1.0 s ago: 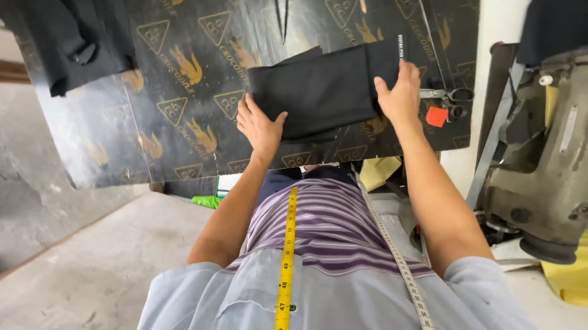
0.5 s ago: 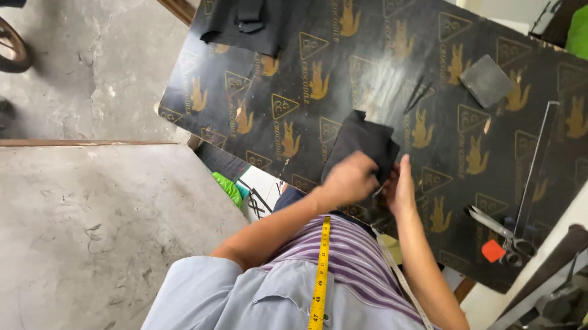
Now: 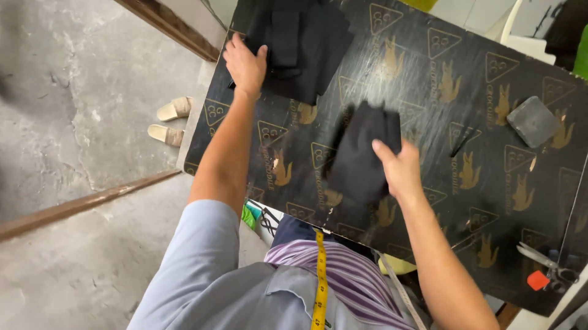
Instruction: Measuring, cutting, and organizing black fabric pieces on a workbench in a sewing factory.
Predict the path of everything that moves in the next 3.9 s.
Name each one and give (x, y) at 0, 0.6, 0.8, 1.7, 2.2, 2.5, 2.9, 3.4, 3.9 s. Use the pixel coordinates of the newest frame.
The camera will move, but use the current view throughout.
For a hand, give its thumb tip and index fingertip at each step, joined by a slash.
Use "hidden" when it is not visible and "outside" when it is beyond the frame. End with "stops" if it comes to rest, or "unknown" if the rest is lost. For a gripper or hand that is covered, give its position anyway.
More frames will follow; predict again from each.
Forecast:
folded black fabric with white selvage lettering: (365, 154) (393, 155) (416, 186) (427, 199) (427, 199) (427, 199) (427, 199) (407, 185) (352, 151)
stack of small cut black fabric pieces: (294, 48) (317, 118) (324, 129) (327, 144) (304, 151) (230, 152) (357, 128) (332, 124) (313, 159)
flat black fabric panel: outside outside outside outside outside (350, 114) (391, 161) (380, 108) hidden
left hand: (263, 51)/(241, 40) (297, 138)/(289, 135) (310, 130)/(291, 120) (331, 138)/(315, 136) (302, 148)/(286, 140) (249, 156)/(227, 144) (351, 122)/(346, 105) (310, 123)/(292, 114) (330, 179)/(324, 181)
right hand: (377, 145)/(378, 141) (411, 147)/(412, 140) (440, 180)/(444, 179) outside outside (371, 156)/(359, 151) (390, 177)/(393, 159) (419, 186)/(428, 189) (360, 148)/(367, 138)

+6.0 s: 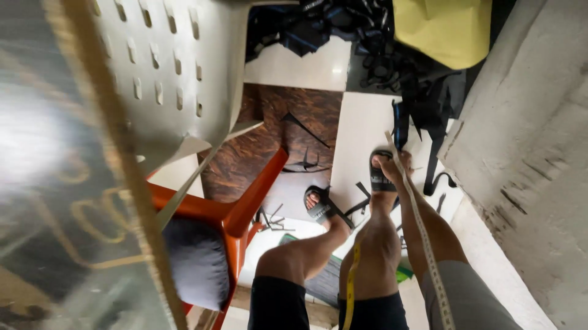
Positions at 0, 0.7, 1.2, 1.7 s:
long narrow blue-black fabric strip: (400, 126) (413, 275) hidden outside
right hand: (374, 154)/(392, 146) (443, 285)/(433, 267) unknown

